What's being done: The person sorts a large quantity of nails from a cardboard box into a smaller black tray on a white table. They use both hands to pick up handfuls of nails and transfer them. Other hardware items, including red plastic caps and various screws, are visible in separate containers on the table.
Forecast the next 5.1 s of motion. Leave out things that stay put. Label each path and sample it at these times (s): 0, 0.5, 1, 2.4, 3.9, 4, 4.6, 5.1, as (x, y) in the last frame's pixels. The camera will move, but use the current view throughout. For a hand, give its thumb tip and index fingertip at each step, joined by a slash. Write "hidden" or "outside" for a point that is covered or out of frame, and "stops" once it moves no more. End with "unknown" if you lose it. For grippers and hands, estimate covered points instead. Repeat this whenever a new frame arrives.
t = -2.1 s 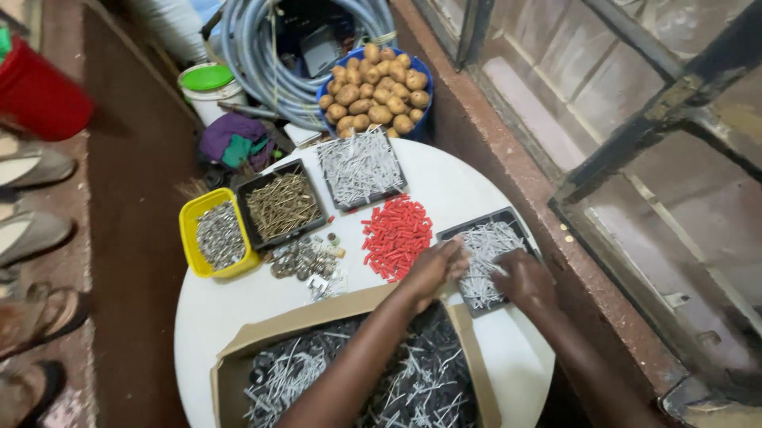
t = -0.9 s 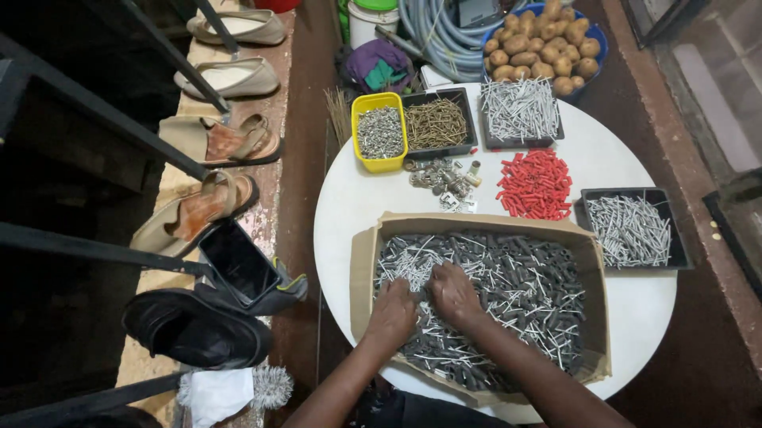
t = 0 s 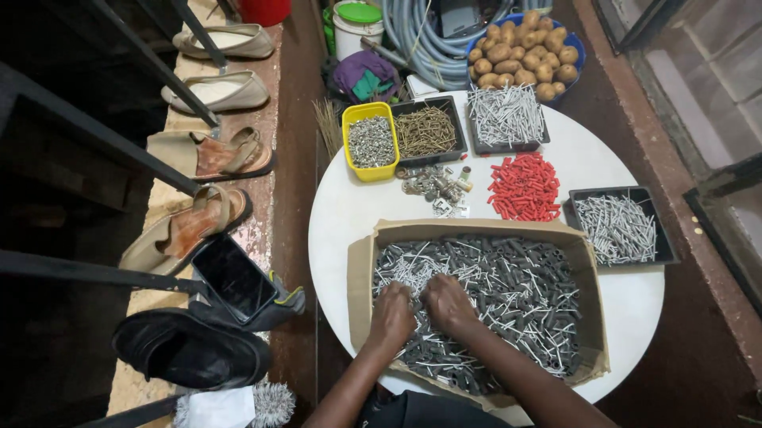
left hand: (412, 309)/(409, 291) (411, 292)/(414, 288) (450, 281)/(448, 280) (460, 271)/(455, 276) (485, 288)/(490, 284) (484, 278)/(484, 276) (452, 265)/(450, 266) (425, 312)/(419, 305)
right hand: (426, 282)/(429, 305) (422, 309)/(427, 306) (463, 289)/(460, 274) (503, 272)/(499, 261) (489, 274)/(483, 270) (492, 278)/(483, 275) (516, 264)/(510, 253) (547, 200)/(544, 201)

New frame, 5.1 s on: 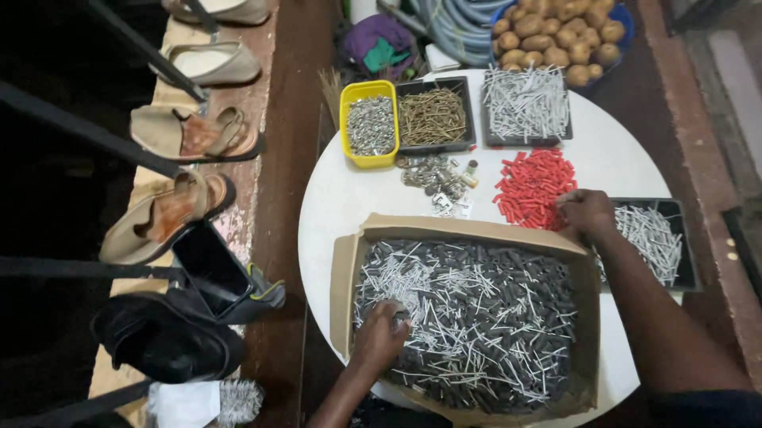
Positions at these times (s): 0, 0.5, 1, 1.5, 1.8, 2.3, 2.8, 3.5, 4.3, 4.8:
cardboard box of nails and black plugs: (469, 319) (469, 319) (469, 319) (469, 319) (469, 319) (446, 321) (461, 323) (485, 335) (490, 331) (479, 332)
left hand: (408, 319)/(404, 310) (398, 316)/(396, 298) (390, 322)/(391, 321) (415, 369)/(419, 330) (392, 323)/(385, 296) (340, 302)/(333, 290) (353, 298)/(348, 289) (389, 340)/(382, 344) (358, 322)/(359, 329) (368, 311)/(354, 284)
right hand: (560, 206)/(557, 206) (566, 221)/(560, 212) (446, 312)/(445, 300) (429, 405)/(425, 362) (499, 349)/(509, 327) (567, 363)/(582, 377) (582, 364)/(588, 368) (606, 378)/(615, 384) (603, 366)/(622, 381) (468, 309)/(470, 295)

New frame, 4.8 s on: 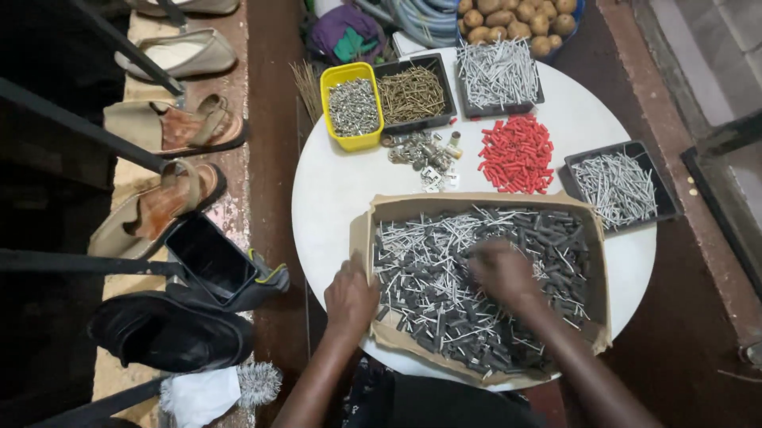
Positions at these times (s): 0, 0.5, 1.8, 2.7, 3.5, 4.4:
small red plastic plug: hidden (411, 276) hidden (458, 268) hidden hidden
left hand: (377, 279)/(358, 256) (376, 282)/(363, 258) (405, 278)/(403, 274) (401, 285)/(397, 285) (405, 293)/(400, 287) (405, 264)/(406, 267)
right hand: (471, 264)/(471, 252) (430, 317)/(440, 317) (458, 263)/(451, 260) (438, 273)/(434, 267) (438, 310)/(447, 306) (416, 313)/(424, 319)

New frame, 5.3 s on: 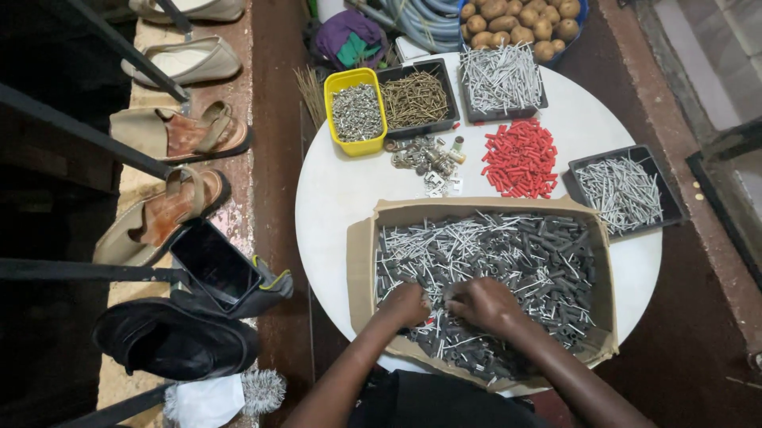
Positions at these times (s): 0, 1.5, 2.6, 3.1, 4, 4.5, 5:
bunch of silver nails: hidden hidden hidden hidden (419, 294) (430, 289) (446, 302)
left hand: (427, 313)/(420, 310) (433, 322)/(426, 316) (431, 286)/(423, 271) (441, 339)/(429, 336) (440, 316)/(422, 301) (438, 284)/(437, 278) (456, 292)/(458, 286)
right hand: (448, 311)/(452, 302) (479, 295)/(470, 288) (548, 183)/(538, 183) (539, 162)/(539, 154) (484, 283)/(479, 272) (450, 306)/(454, 279) (452, 305)/(444, 318)

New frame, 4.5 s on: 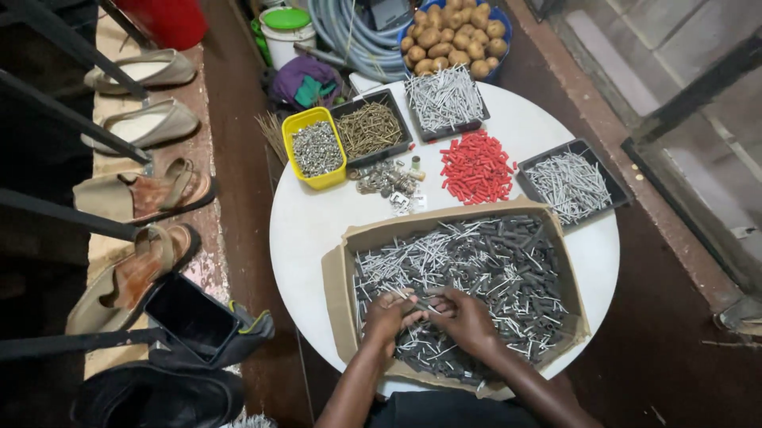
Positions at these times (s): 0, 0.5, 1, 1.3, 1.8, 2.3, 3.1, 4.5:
bunch of silver nails: (408, 304) (424, 313) (402, 290) (432, 312) (412, 300) (401, 300) (393, 304) (424, 296)
left hand: (416, 298)/(414, 293) (431, 302)/(434, 296) (406, 293)/(417, 290) (437, 309)/(448, 324) (422, 289)/(424, 287) (398, 289)/(406, 281) (396, 286)/(403, 282) (424, 276)/(437, 270)
right hand: (428, 317)/(428, 290) (430, 315)/(425, 330) (451, 300)/(438, 304) (433, 294)/(425, 303) (451, 272)/(448, 296) (432, 228)/(435, 244) (434, 259)/(426, 250) (430, 294)/(432, 292)

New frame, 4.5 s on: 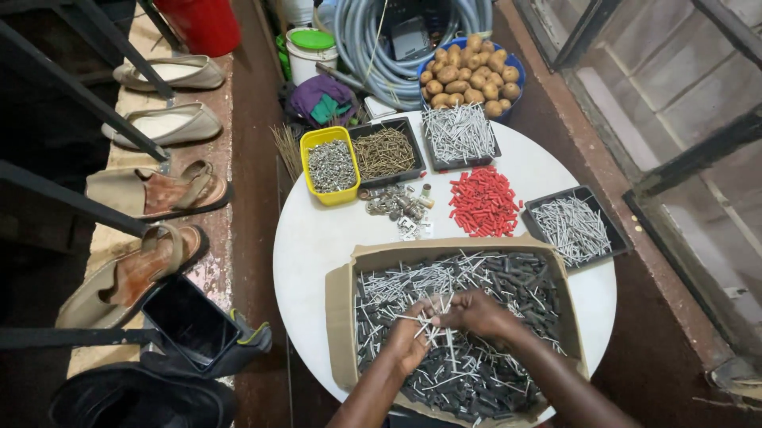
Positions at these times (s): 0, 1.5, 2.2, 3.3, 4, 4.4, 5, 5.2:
bunch of silver nails: (426, 322) (423, 334) (435, 340) (432, 316) (396, 337) (397, 339) (392, 337) (391, 333)
left hand: (426, 302)/(440, 297) (434, 333)/(438, 323) (430, 307)/(442, 314) (445, 318)/(444, 328) (399, 305)/(396, 325) (399, 306)/(395, 326) (395, 306)/(392, 321) (392, 304)/(391, 320)
right hand: (433, 321)/(435, 319) (432, 337)/(435, 340) (429, 335)/(441, 334) (446, 282)/(421, 284) (425, 268)/(428, 282) (429, 284)/(428, 282) (422, 282)/(426, 285) (421, 280)/(428, 286)

